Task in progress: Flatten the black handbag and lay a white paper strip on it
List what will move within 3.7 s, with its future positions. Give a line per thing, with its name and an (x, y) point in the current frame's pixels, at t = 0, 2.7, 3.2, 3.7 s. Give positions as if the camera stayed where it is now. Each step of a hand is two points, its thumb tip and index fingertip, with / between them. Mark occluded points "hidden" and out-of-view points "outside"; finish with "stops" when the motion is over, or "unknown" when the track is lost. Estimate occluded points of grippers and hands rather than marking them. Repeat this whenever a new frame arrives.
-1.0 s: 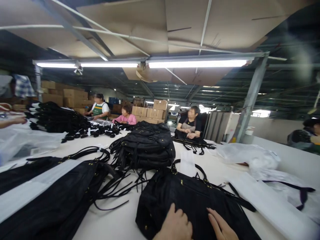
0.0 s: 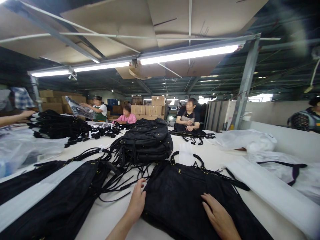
black handbag: (193, 202) hidden (177, 181) (177, 181)
right hand: (203, 203)/(201, 197) (184, 164)/(183, 167) (188, 160)/(192, 155) (190, 166)/(189, 165)

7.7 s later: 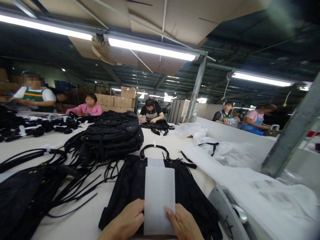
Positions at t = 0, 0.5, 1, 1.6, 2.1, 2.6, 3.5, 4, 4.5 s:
white paper strip: (159, 197) (159, 193) (159, 193) (159, 195) (158, 192) (160, 190) (159, 189) (161, 191) (158, 189)
piece of clear tape: hidden hidden hidden hidden hidden hidden hidden outside (195, 224)
left hand: (145, 216)/(156, 216) (148, 208)/(149, 218) (147, 203)/(149, 209) (147, 204)/(148, 206) (147, 205)/(148, 189) (157, 205)/(160, 196) (161, 203)/(163, 191) (162, 202)/(164, 191) (162, 207)/(164, 192)

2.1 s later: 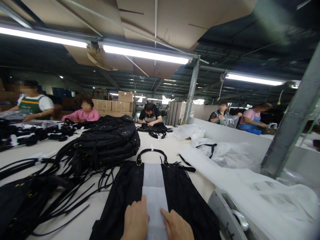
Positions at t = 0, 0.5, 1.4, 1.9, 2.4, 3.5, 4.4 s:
white paper strip: (154, 200) (156, 198) (155, 197) (156, 199) (153, 197) (153, 190) (153, 190)
piece of clear tape: hidden hidden hidden outside (191, 236) (162, 188) (162, 192)
left hand: (142, 216)/(143, 197) (152, 215)/(156, 204) (157, 212)/(160, 199) (157, 211)/(160, 199) (158, 217)/(160, 200) (165, 217)/(163, 195) (164, 215)/(163, 196)
right hand: (169, 218)/(160, 210) (171, 219)/(161, 211) (262, 226)/outside outside (191, 235)/outside (161, 184)/(162, 187) (162, 189)/(165, 180)

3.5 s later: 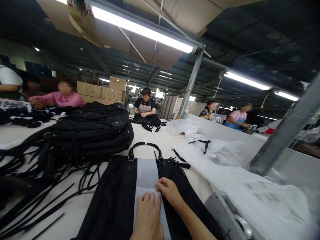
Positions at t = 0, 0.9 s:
right hand: (157, 184)/(157, 187) (157, 189)/(161, 179)

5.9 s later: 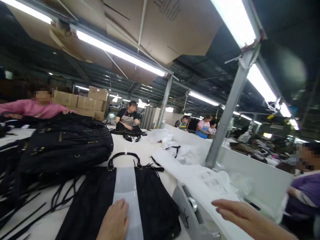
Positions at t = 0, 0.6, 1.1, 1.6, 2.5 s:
piece of clear tape: hidden hidden (219, 236) (149, 227) (117, 186)
right hand: (220, 213)/(213, 207) (201, 205)/(206, 219) (224, 236)/outside (141, 216)/(141, 224) (117, 187)/(118, 192)

